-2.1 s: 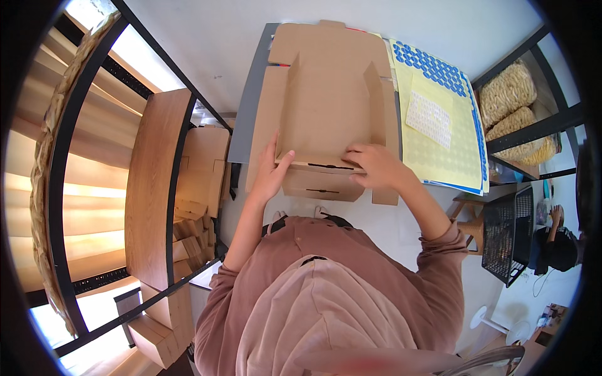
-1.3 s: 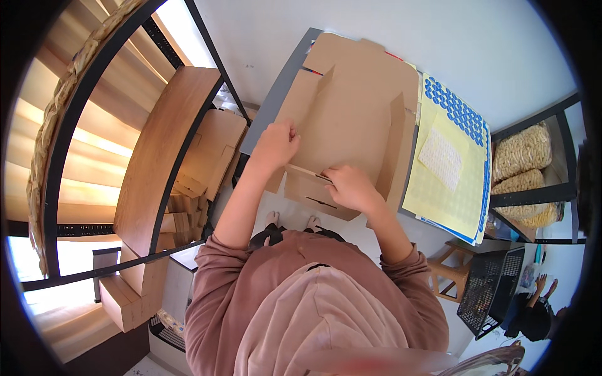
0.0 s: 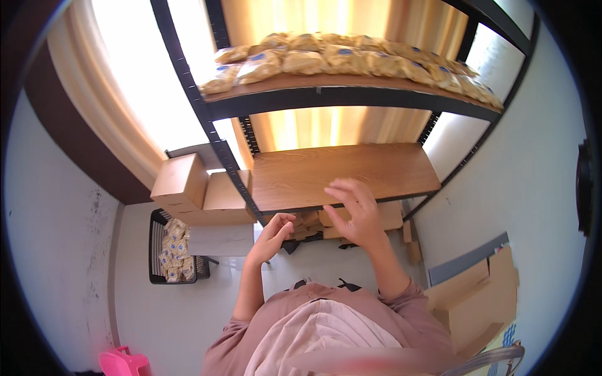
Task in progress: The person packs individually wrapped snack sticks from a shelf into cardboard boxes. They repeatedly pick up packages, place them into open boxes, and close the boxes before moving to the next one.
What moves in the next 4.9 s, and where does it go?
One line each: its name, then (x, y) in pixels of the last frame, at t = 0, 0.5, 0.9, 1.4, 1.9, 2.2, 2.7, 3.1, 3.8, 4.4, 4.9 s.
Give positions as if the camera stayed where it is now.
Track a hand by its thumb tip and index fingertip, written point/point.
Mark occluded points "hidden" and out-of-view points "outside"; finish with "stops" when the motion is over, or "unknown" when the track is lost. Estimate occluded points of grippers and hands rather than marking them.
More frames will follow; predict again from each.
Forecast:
clear bag of snack sticks: (219, 80) (221, 82) (218, 52) (231, 171) (252, 202) (243, 202) (241, 217) (230, 234) (227, 233) (229, 241) (213, 262)
clear bag of snack sticks: (258, 68) (258, 68) (258, 68) (258, 68) (253, 69) (230, 109) (247, 201) (239, 219) (235, 211) (239, 219) (218, 241)
clear bag of snack sticks: (232, 55) (232, 55) (232, 55) (232, 55) (232, 55) (232, 55) (232, 55) (223, 55) (228, 101) (257, 201) (233, 222)
left hand: (290, 222)/(294, 219) (248, 231)/(252, 224) (246, 224)/(249, 217) (202, 205)/(237, 185) (244, 204)/(250, 194) (223, 208)/(238, 192) (226, 224)/(234, 207) (213, 244)/(220, 227) (203, 239)/(218, 195) (217, 235)/(225, 210) (200, 258)/(198, 237)
right hand: (329, 206)/(330, 189) (216, 87)/(218, 71) (213, 61)/(219, 50) (263, 194)/(249, 184) (252, 91)/(249, 65) (248, 130)/(231, 122) (246, 92)/(241, 80) (240, 61)/(224, 46) (265, 112)/(231, 110) (255, 76)/(248, 63) (276, 54)/(266, 43)

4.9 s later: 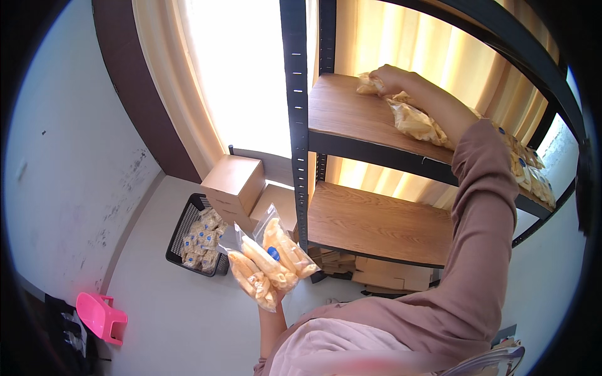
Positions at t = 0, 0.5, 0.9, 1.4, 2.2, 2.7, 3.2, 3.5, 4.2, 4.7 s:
clear bag of snack sticks: (250, 275) (267, 272) (297, 274) (383, 279) (444, 322) (457, 334) (452, 331) (452, 326) (454, 338) (463, 325)
clear bag of snack sticks: (266, 260) (290, 262) (320, 276) (408, 292) (452, 339) (464, 350) (459, 348) (459, 342) (467, 352) (474, 340)
clear bag of snack sticks: (287, 247) (313, 249) (342, 273) (424, 300) (455, 348) (461, 361) (457, 358) (458, 353) (460, 364) outside
clear bag of snack sticks: (372, 84) (346, 115) (386, 188) (532, 315) outside outside outside outside outside outside
left hand: (241, 270)/(246, 249) (260, 268)/(274, 246) (298, 269)/(310, 253) (389, 277)/(406, 274) (446, 323)/(456, 329) (457, 333)/(464, 346) (457, 326)/(463, 340) (459, 326)/(458, 336) (465, 325)/(472, 333) (469, 311)/(480, 326)
right hand: (378, 95)/(370, 80) (369, 122)/(351, 111) (412, 218)/(393, 201) (527, 339)/(537, 318) outside outside outside outside outside outside

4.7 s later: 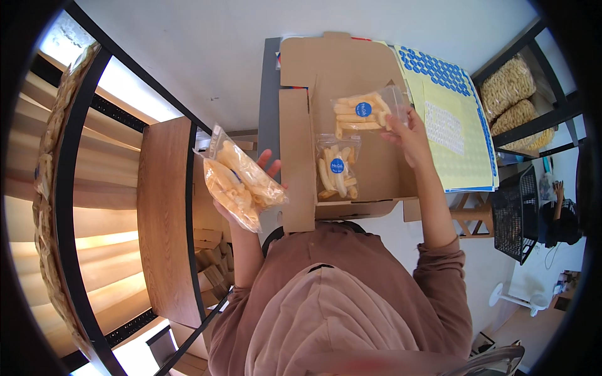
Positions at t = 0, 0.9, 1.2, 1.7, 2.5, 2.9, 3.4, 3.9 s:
clear bag of snack sticks: (229, 193) (260, 179) (283, 186) (269, 155) (363, 158) (411, 160) (389, 161) (380, 175)
clear bag of snack sticks: (250, 174) (289, 160) (316, 172) (382, 132) (368, 131) stops
clear bag of snack sticks: (365, 111) (344, 132) stops
left hand: (205, 196)/(236, 148) (239, 186)/(263, 161) (252, 187)/(281, 166) (252, 155)/(277, 140) (342, 184)/(341, 153) (345, 180)/(343, 135) (346, 188)/(345, 133) (344, 187)/(345, 130)
right hand: (387, 116)/(391, 107) (362, 121)/(374, 99) (320, 137)/(312, 124) (383, 145)/(381, 138) (373, 167)/(391, 137) (415, 158)/(429, 133) (380, 156)/(392, 125) (390, 179)/(398, 157)

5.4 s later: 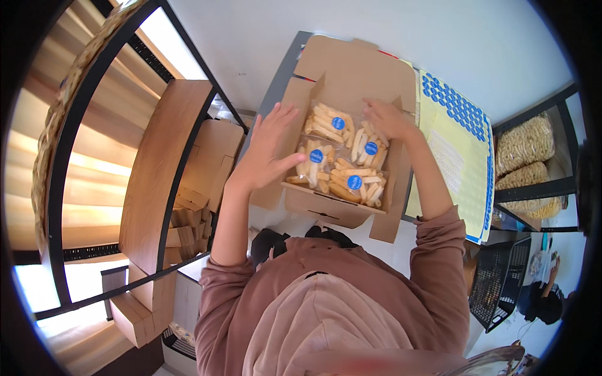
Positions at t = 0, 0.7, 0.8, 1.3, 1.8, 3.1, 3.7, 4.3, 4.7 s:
clear bag of snack sticks: hidden (38, 229) (38, 229) (44, 256) (121, 285) (137, 294) (132, 309) (162, 324) (157, 321)
clear bag of snack sticks: hidden (42, 178) (42, 178) (42, 178) (42, 178) (123, 281) (125, 295) (148, 312) (146, 309)
clear bag of snack sticks: hidden (31, 206) (31, 206) (31, 206) (31, 206) (30, 203) (104, 289) (139, 285) (139, 283)
clear bag of snack sticks: hidden (27, 190) (27, 190) (27, 190) (27, 190) (27, 190) (27, 190) (32, 170) (44, 264)
left hand: (308, 163)/(293, 112) (137, 285)/(128, 271) (132, 300)/(124, 286) (121, 315)/(114, 293) (116, 295)/(113, 281) (136, 310)/(128, 290) (136, 334)/(116, 297) (158, 333)/(141, 307) (158, 332)/(137, 305)
right hand: (363, 113)/(361, 102) (92, 217)/(76, 211) (67, 255)/(50, 252) (58, 261)/(44, 266) (67, 263)/(47, 251) (35, 226)/(30, 203) (116, 286)/(104, 300) (38, 195)/(29, 167) (57, 265)/(38, 256)

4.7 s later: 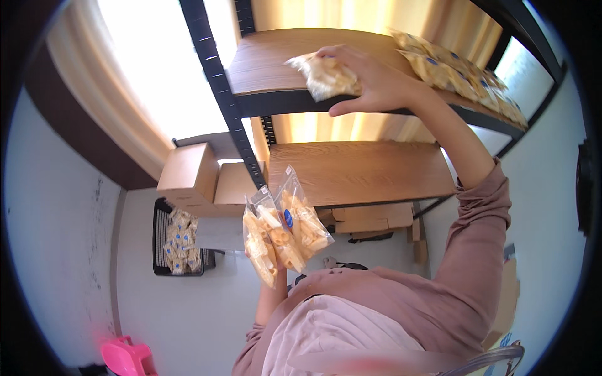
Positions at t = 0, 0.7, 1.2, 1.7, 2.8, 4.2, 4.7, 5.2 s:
clear bag of snack sticks: (259, 246) (353, 231) (426, 261) (462, 277) (475, 289) (469, 244) (465, 244) (465, 247)
clear bag of snack sticks: (281, 237) (374, 248) (441, 272) (464, 289) (480, 306) (462, 258) (461, 260) (460, 264)
clear bag of snack sticks: (303, 216) (390, 254) (450, 280) (481, 302) (479, 315) (489, 268) (487, 269) (486, 272)
clear bag of snack sticks: (325, 75) (528, 282) (483, 317) (498, 318) (498, 318) (469, 319) (483, 339) (484, 335)
left hand: (245, 251)/(262, 212) (373, 222)/(381, 225) (426, 251)/(443, 253) (457, 259)/(473, 264) (481, 281)/(481, 304) (467, 225)/(481, 237) (466, 228)/(478, 240) (468, 232)/(476, 241)
right hand: (334, 105)/(322, 57) (514, 297)/(531, 277) (458, 327)/(478, 316) (467, 326)/(480, 317) (482, 323)/(482, 328) (472, 316)/(483, 313) (475, 347)/(480, 361) (470, 335)/(485, 338)

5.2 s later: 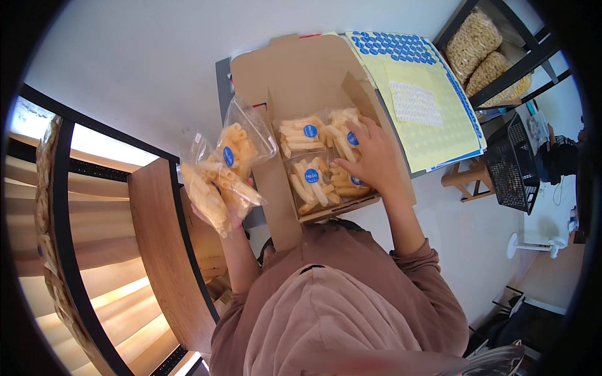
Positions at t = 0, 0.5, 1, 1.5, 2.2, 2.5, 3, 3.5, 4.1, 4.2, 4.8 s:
clear bag of snack sticks: (206, 199) (215, 202) (249, 200) (217, 201) (215, 203) (233, 192) (229, 170) (242, 159) (244, 155) (244, 155) (224, 166)
clear bag of snack sticks: (232, 186) (242, 188) (274, 181) (243, 185) (241, 188) (260, 176) (251, 181) (261, 158) (263, 153) (262, 153) (239, 165)
clear bag of snack sticks: (242, 143) (253, 149) (313, 133) (319, 131) (309, 173) (310, 174) (311, 174) (345, 155) (343, 153) (343, 154) (353, 156)
left hand: (186, 200)/(200, 165) (189, 210)/(211, 167) (221, 208)/(250, 154) (192, 204)/(224, 153) (191, 210)/(221, 162) (207, 196)/(245, 150) (220, 170)/(226, 159) (240, 157)/(237, 146) (244, 154)/(233, 139) (242, 153)/(232, 139) (205, 164)/(223, 143)
right hand: (342, 155)/(355, 122) (341, 142)/(365, 114) (336, 130)/(347, 96) (342, 124)/(353, 94) (313, 194)/(302, 163) (315, 204)/(305, 167) (318, 185)/(337, 144) (353, 164)/(347, 144) (353, 158)/(348, 139) (354, 157)/(349, 139) (352, 159)/(354, 137)

